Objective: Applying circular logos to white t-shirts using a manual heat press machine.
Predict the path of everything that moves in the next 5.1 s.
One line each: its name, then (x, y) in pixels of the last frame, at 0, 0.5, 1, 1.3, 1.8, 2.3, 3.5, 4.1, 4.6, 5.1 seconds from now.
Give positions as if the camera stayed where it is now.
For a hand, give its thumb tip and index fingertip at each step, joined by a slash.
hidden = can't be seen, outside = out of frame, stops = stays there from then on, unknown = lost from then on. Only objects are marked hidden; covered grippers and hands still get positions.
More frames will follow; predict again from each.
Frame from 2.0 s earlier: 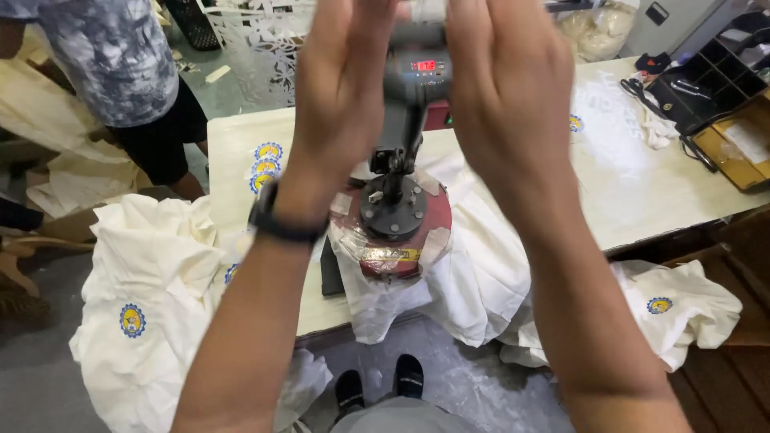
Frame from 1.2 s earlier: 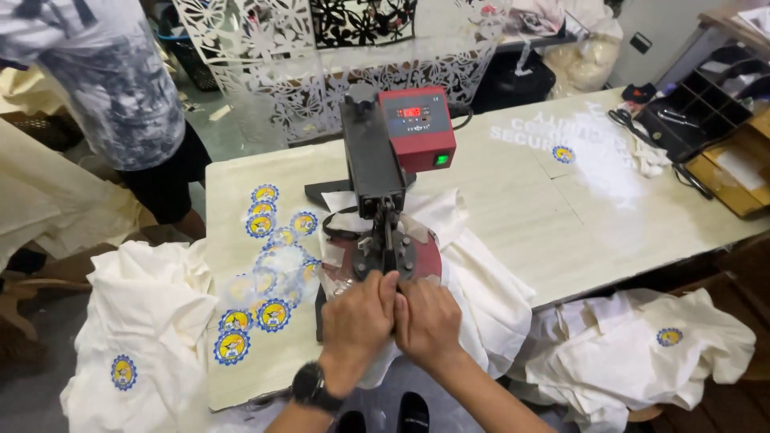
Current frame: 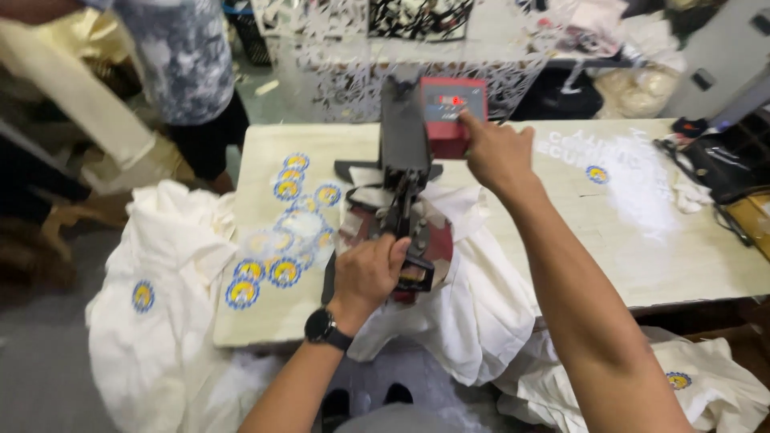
white shirt with round logo: (156, 283) (156, 283) (170, 304) (171, 298) (144, 279) (146, 279) (157, 280) stops
clear transfer backing film: hidden hidden hidden hidden (101, 290) (111, 289) (199, 272) (337, 277) hidden hidden
left hand: (410, 245)/(388, 262) (364, 277)/(367, 256) (94, 314)/(64, 326) (102, 293)/(112, 302) (86, 292)/(116, 279) (84, 281)/(103, 278) (102, 280)/(70, 273) (289, 278)/(286, 263) (414, 248)/(393, 259) (398, 260)/(389, 254)
right hand: (474, 145)/(460, 122) (371, 368)/(354, 363) (206, 359)/(205, 353) (162, 313)/(167, 310) (111, 308)/(104, 300) (101, 314)/(103, 296) (215, 262)/(215, 265) (373, 280)/(364, 277) (475, 126)/(464, 106) (476, 137)/(475, 118)

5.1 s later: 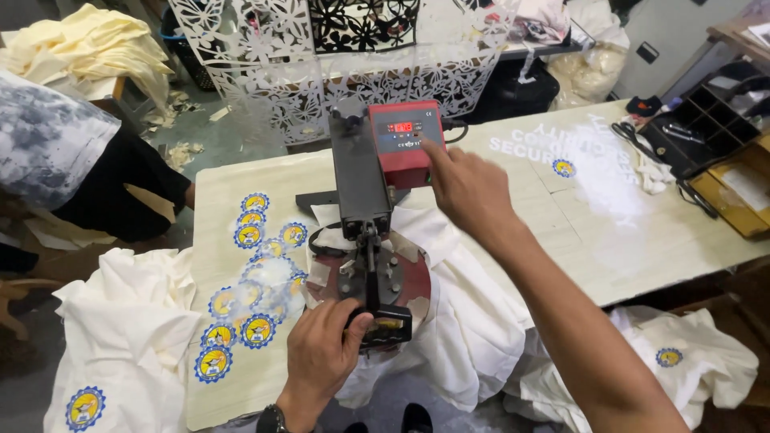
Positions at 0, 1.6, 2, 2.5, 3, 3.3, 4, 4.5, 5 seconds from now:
red and black swing-arm heat press: (368, 238) hidden hidden (413, 154) stops
white shirt with round logo: (451, 313) (407, 304) (418, 293) (590, 377) outside (754, 320) (589, 398) stops
white shirt with round logo: (120, 355) (120, 355) (120, 355) (120, 355) (120, 355) (120, 355) (120, 355) (120, 355) (142, 377)
left hand: (366, 318)/(357, 309) (325, 221)/(310, 254) (374, 240)/(355, 248) (638, 332)/(634, 328) outside (747, 330)/(729, 324) (669, 367)/(663, 362) (119, 305)/(119, 305) (86, 322)/(65, 337)

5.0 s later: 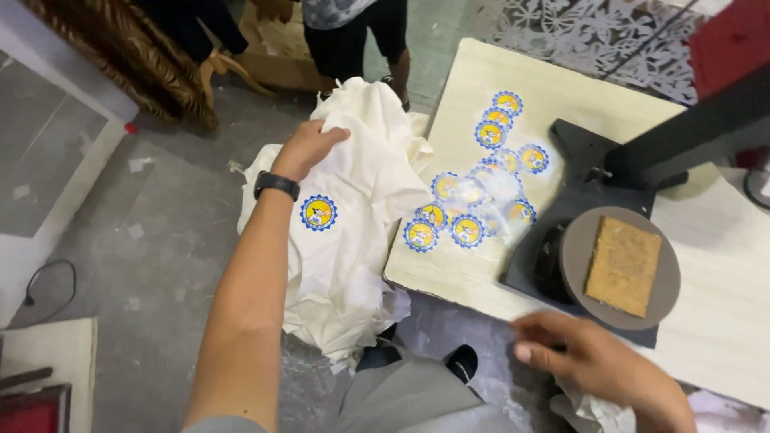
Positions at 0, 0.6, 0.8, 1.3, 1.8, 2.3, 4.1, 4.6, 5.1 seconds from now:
red and black swing-arm heat press: (680, 150) (680, 150) (680, 150) (680, 150) (680, 150) (680, 150) (680, 150) (726, 169) outside
white shirt with round logo: (343, 204) (500, 410) (551, 410) (699, 348) (604, 278) (608, 280) (603, 276) (645, 296) (645, 296)
left hand: (348, 134)/(324, 137) outside outside/(554, 426) (677, 321)/(643, 313) (630, 174)/(597, 166) (624, 233)/(614, 215) (673, 295)/(663, 248) outside outside
right hand: (520, 349)/(510, 332) outside/(537, 425) outside/(664, 427) outside (709, 217)/(740, 189) (674, 258)/(669, 233) (678, 280)/(677, 258) unknown

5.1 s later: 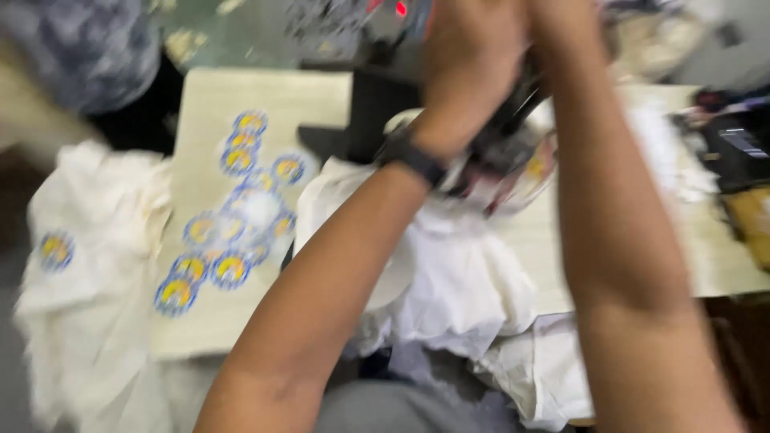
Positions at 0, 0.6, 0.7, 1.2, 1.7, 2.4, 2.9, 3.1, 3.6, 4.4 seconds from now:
red and black swing-arm heat press: (493, 132) (388, 194) (387, 193) (378, 196) (377, 180) (391, 188) (418, 199) stops
white shirt with round logo: (90, 277) (90, 277) (90, 277) (90, 277) (90, 277) (90, 277) (90, 277) (97, 280) (62, 273) (60, 274)
clear transfer backing film: hidden hidden hidden hidden hidden hidden hidden hidden outside (22, 299)
left hand: outside/(495, 30) outside outside/(314, 12) (348, 348)/(327, 372) (361, 297)/(346, 282) (359, 309)/(342, 288) (61, 339)/(58, 332) outside outside/(11, 251) outside
right hand: outside/(449, 15) outside outside/(438, 0) (380, 356)/(390, 383) (376, 289)/(377, 277) (467, 112)/(462, 91) outside (33, 390)/(49, 385) (12, 301)/(18, 293) (7, 286)/outside

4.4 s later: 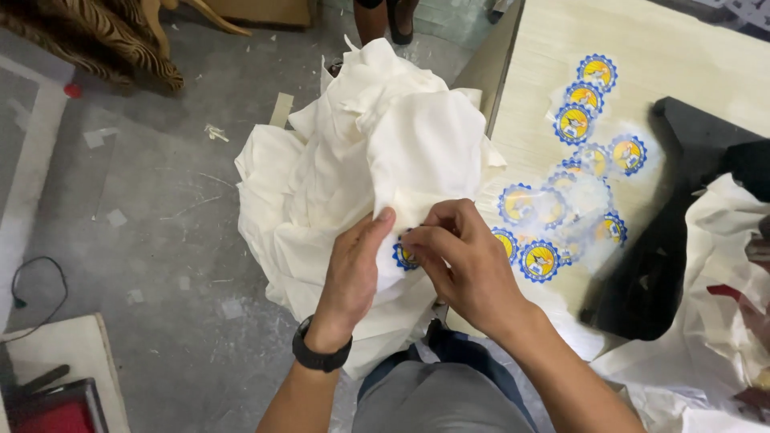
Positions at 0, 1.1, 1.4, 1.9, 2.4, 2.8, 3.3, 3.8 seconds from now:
red and black swing-arm heat press: (710, 235) (710, 235) (710, 235) (677, 190) (710, 194) (719, 198) (683, 191) (706, 180)
white shirt with round logo: (415, 223) (377, 197) stops
clear transfer backing film: (409, 253) (543, 350) hidden hidden hidden hidden hidden hidden
left hand: (387, 203)/(420, 221) (473, 225)/(454, 206) outside outside outside outside outside outside
right hand: (416, 242)/(409, 239) (596, 369)/(576, 349) outside outside outside outside outside outside

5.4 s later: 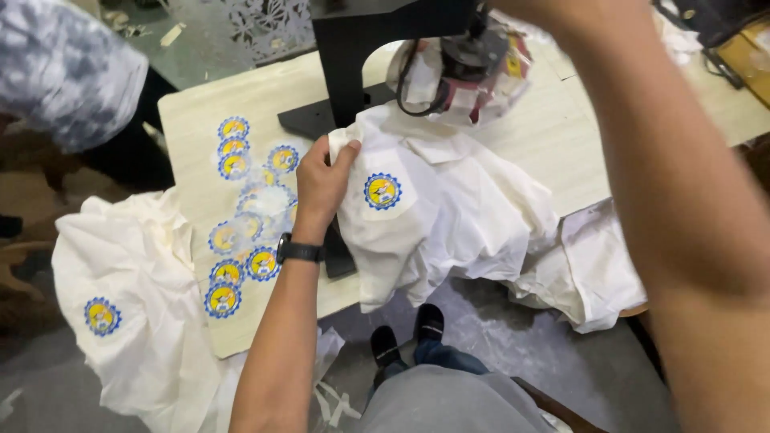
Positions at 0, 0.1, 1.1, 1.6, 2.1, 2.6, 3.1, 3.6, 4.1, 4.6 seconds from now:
white shirt with round logo: (433, 204) (440, 204) (696, 225) (629, 259) stops
white shirt with round logo: (132, 307) (132, 307) (132, 307) (132, 307) (145, 289) (96, 331) (316, 398) (480, 381) (445, 268) (458, 218)
left hand: (355, 146)/(349, 154) (377, 150)/(370, 156) (591, 268)/(588, 267) (463, 329)/(459, 331) (127, 313)/(76, 326) (71, 356)/(83, 358) outside outside (390, 336)/(382, 324) (348, 229)/(346, 208)

